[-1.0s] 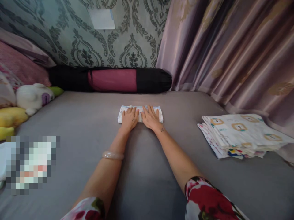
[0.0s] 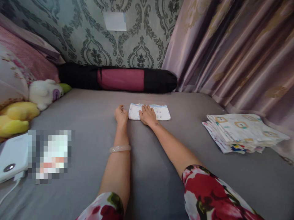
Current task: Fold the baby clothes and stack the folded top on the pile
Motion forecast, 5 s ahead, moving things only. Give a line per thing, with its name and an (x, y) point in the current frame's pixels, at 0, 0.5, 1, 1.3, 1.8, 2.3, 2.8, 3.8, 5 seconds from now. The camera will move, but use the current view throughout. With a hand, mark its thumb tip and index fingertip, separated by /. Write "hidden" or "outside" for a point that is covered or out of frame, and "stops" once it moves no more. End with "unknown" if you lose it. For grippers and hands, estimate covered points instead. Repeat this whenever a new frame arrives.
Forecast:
white folded baby top: (149, 112) (149, 112) (149, 112) (149, 112) (149, 112) (149, 112) (149, 112) (149, 113) (158, 128)
left hand: (122, 109)/(123, 106) (119, 109)/(119, 106) (117, 110)/(117, 107) (118, 109)/(116, 106) (140, 107)/(141, 104) (148, 112)/(146, 109) (145, 112)/(142, 108) (135, 109)/(135, 106) (132, 124)/(136, 124)
right hand: (140, 111)/(143, 106) (131, 110)/(134, 105) (127, 110)/(130, 105) (127, 111)/(129, 107) (149, 111)/(149, 106) (150, 112)/(149, 108) (156, 111)/(158, 107) (164, 111)/(160, 108) (180, 127)/(173, 127)

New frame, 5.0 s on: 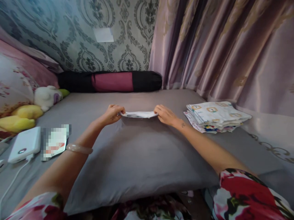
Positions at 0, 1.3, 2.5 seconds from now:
white folded baby top: (139, 114) (139, 121) (140, 120)
left hand: (120, 115)/(124, 115) (139, 121)/(139, 114) (133, 120)/(132, 115)
right hand: (160, 114)/(154, 115) (141, 121)/(139, 114) (137, 120)/(135, 114)

